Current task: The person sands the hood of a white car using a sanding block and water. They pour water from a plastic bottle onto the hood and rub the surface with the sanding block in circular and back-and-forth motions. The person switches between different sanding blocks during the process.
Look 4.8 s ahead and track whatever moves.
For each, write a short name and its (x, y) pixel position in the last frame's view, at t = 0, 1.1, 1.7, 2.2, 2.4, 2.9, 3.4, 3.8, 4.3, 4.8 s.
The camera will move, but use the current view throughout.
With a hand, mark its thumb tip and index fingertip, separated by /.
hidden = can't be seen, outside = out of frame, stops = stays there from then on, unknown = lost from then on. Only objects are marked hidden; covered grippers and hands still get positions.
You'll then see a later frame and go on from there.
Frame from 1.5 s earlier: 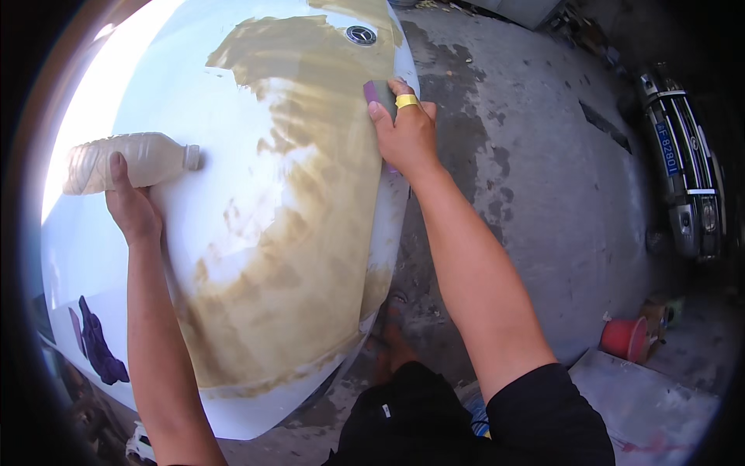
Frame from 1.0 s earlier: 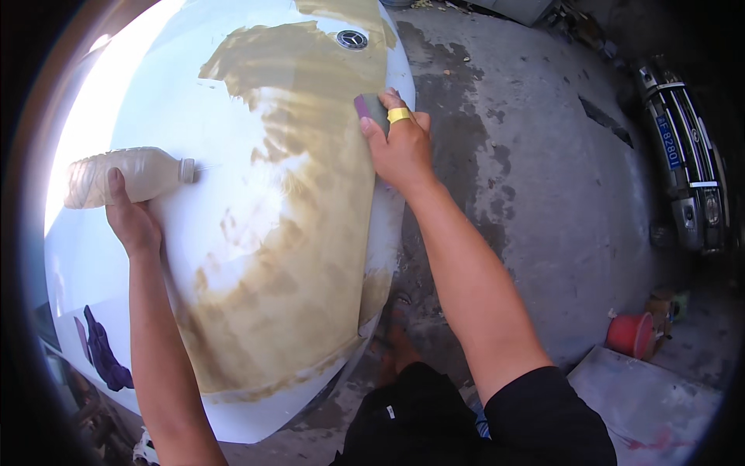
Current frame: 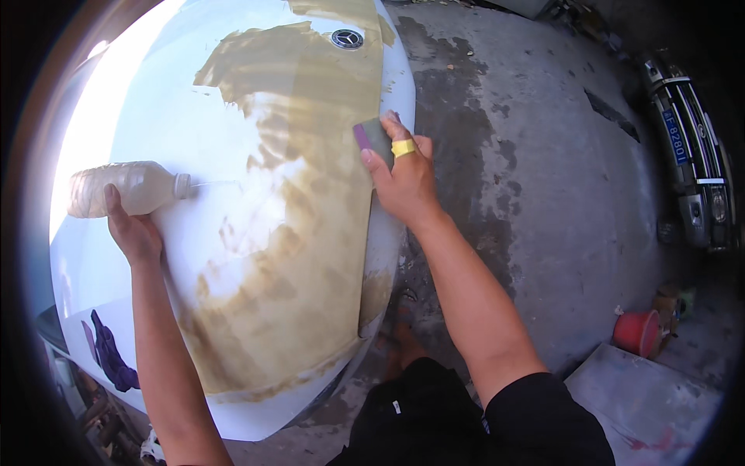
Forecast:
clear plastic water bottle: (128, 189) (125, 179) (126, 171) (133, 177) (135, 173) (128, 183) (120, 202) (114, 183) (117, 190) (115, 204)
gray sanding block with purple sandpaper: (376, 142) (363, 270) (354, 222) (328, 235) (328, 146) (301, 88) (274, 75) (296, 136) (288, 139) (278, 147)
left hand: (107, 186)/(121, 172) (108, 176)/(119, 165) (111, 168)/(121, 159) (112, 174)/(124, 163) (115, 169)/(125, 159) (112, 179)/(124, 170) (106, 195)/(115, 190) (108, 172)/(112, 176) (113, 170)/(110, 176) (108, 186)/(107, 196)
right hand: (367, 155)/(383, 118) (352, 291)/(363, 258) (343, 244)/(354, 204) (322, 261)/(320, 222) (320, 165)/(330, 126) (294, 108)/(301, 72) (270, 93)/(265, 64) (301, 166)/(281, 127) (295, 163)/(264, 131) (289, 166)/(254, 143)

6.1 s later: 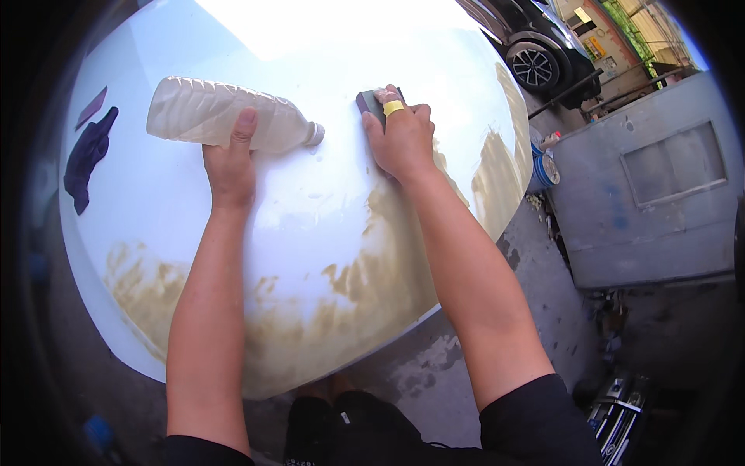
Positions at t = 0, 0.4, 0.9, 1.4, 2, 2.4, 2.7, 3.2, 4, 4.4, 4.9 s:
gray sanding block with purple sandpaper: (380, 111) (368, 134) (374, 123) (388, 123) (381, 177) (401, 120) (378, 232) (381, 231) (389, 152) (397, 113) (362, 150)
right hand: (368, 126)/(380, 101) (357, 149)/(367, 117) (364, 137)/(382, 108) (375, 135)/(393, 108) (372, 180)/(388, 149) (390, 139)/(406, 115) (367, 245)/(377, 207) (371, 244)/(378, 208) (377, 178)/(386, 146) (386, 137)/(400, 111) (356, 172)/(369, 138)

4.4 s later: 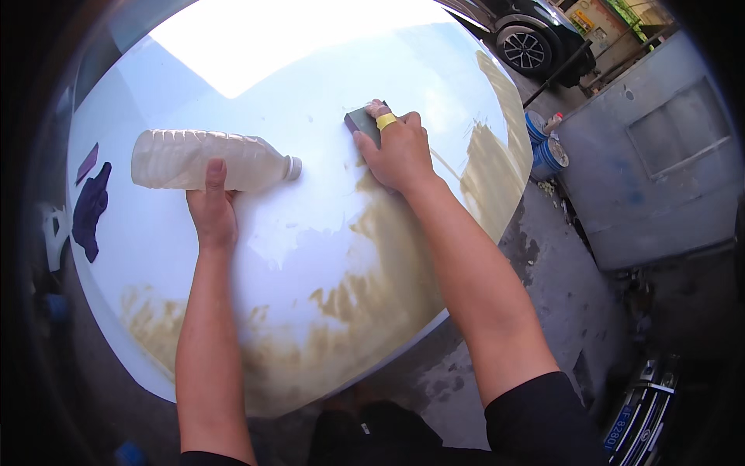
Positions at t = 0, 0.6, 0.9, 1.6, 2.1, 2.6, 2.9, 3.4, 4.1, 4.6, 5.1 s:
clear plastic water bottle: (211, 161) (198, 169) (207, 164) (199, 171) (198, 173) (194, 177) (205, 169) (203, 169) (193, 176) (198, 174) (192, 207)
gray sanding block with purple sandpaper: (369, 125) (337, 169) (369, 130) (394, 167) (395, 171) (390, 179) (340, 94) (344, 85) (430, 176) (436, 178) (452, 201)
left hand: (211, 158)/(217, 142) (205, 160)/(208, 144) (206, 161)/(209, 145) (197, 170)/(200, 151) (190, 173)/(194, 154) (183, 178)/(192, 158) (191, 170)/(200, 151) (191, 172)/(200, 153) (182, 174)/(191, 156) (185, 174)/(194, 155) (180, 212)/(183, 191)
right hand: (361, 152)/(373, 122) (334, 192)/(342, 156) (358, 150)/(371, 122) (389, 178)/(389, 143) (390, 181)/(386, 148) (388, 194)/(378, 163) (344, 114)/(337, 90) (348, 107)/(344, 80) (429, 193)/(419, 159) (438, 201)/(428, 168) (450, 221)/(438, 197)

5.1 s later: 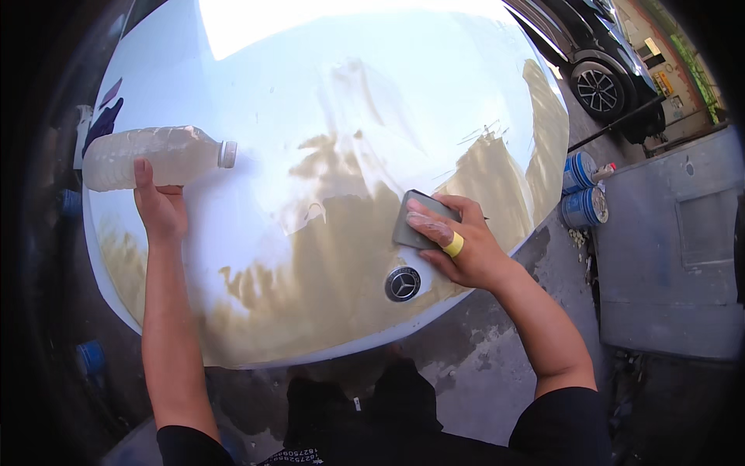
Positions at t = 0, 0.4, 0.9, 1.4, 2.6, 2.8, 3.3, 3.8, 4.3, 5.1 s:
clear plastic water bottle: (156, 157) (209, 272) (215, 264) (214, 262) (211, 264) (208, 265) (210, 264) (209, 261) (212, 262) (180, 192)
gray sanding block with purple sandpaper: (424, 223) (412, 226) (447, 237) (403, 219) (419, 207) (372, 153) (400, 203) (412, 210) (393, 182) (337, 157)
left hand: (138, 162)/(157, 140) (206, 284)/(193, 247) (205, 286)/(195, 247) (206, 281)/(194, 246) (207, 278)/(197, 243) (202, 280)/(195, 247) (205, 277)/(198, 245) (208, 277)/(200, 242) (210, 281)/(201, 246) (176, 199)/(188, 169)
right hand: (418, 245)/(402, 213) (424, 249)/(403, 229) (447, 257)/(430, 240) (411, 246)/(388, 229) (419, 224)/(401, 190) (387, 189)/(367, 149) (413, 227)/(391, 200) (417, 230)/(394, 205) (396, 201)/(376, 165) (324, 178)/(334, 133)

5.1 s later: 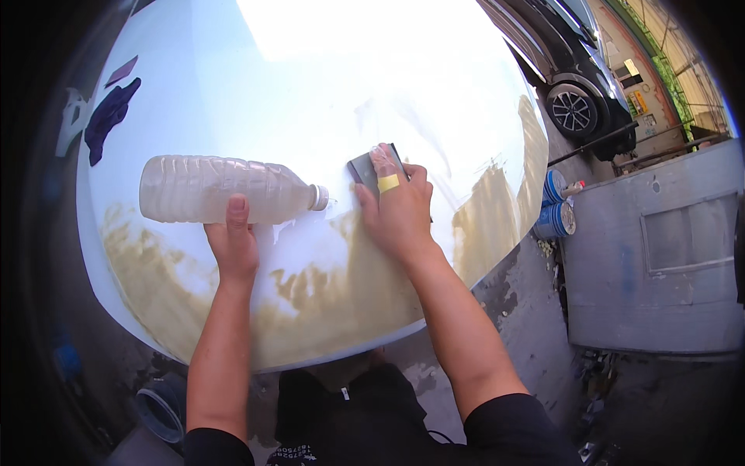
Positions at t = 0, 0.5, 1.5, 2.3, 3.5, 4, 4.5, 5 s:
clear plastic water bottle: (228, 191) (238, 121) (252, 118) (250, 116) (256, 114) (255, 114) (252, 115) (248, 113)
gray sanding block with purple sandpaper: (378, 175) (369, 166) (388, 190) (335, 291) (406, 173) (401, 168) (395, 212) (392, 263)
left hand: (232, 198)/(231, 168) (241, 120)/(246, 101) (254, 115)/(266, 97) (245, 111)/(260, 97) (253, 109)/(263, 96) (251, 110)/(262, 97) (248, 109)/(261, 96) (249, 103)/(263, 93)
right hand: (364, 192)/(377, 154) (350, 185)/(368, 152) (367, 211)/(389, 181) (319, 293)/(338, 264) (385, 191)/(417, 163) (372, 192)/(401, 163) (364, 228)/(399, 206) (365, 272)/(405, 263)

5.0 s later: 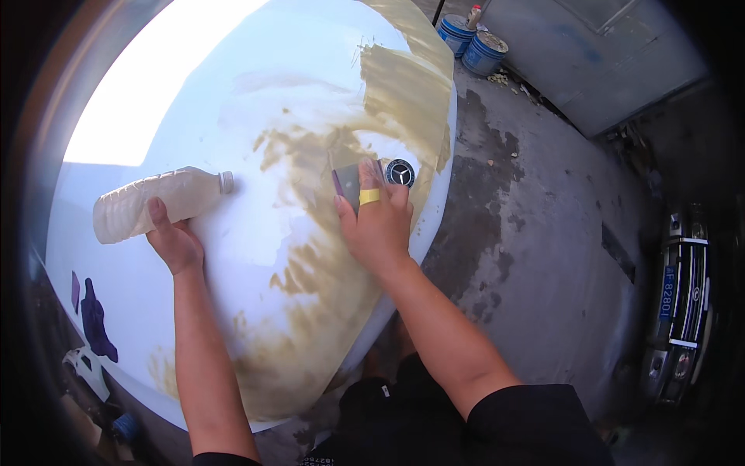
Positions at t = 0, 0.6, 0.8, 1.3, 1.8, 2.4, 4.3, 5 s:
gray sanding block with purple sandpaper: (357, 186) (358, 252) (356, 152) (341, 140) (310, 134) (329, 212) (361, 207) (362, 207)
right hand: (344, 213)/(368, 176) (343, 261)/(353, 222) (341, 184)/(357, 148) (326, 172)/(336, 135) (299, 167)/(307, 131) (318, 239)/(322, 200) (342, 213)/(367, 183) (348, 230)/(367, 190)

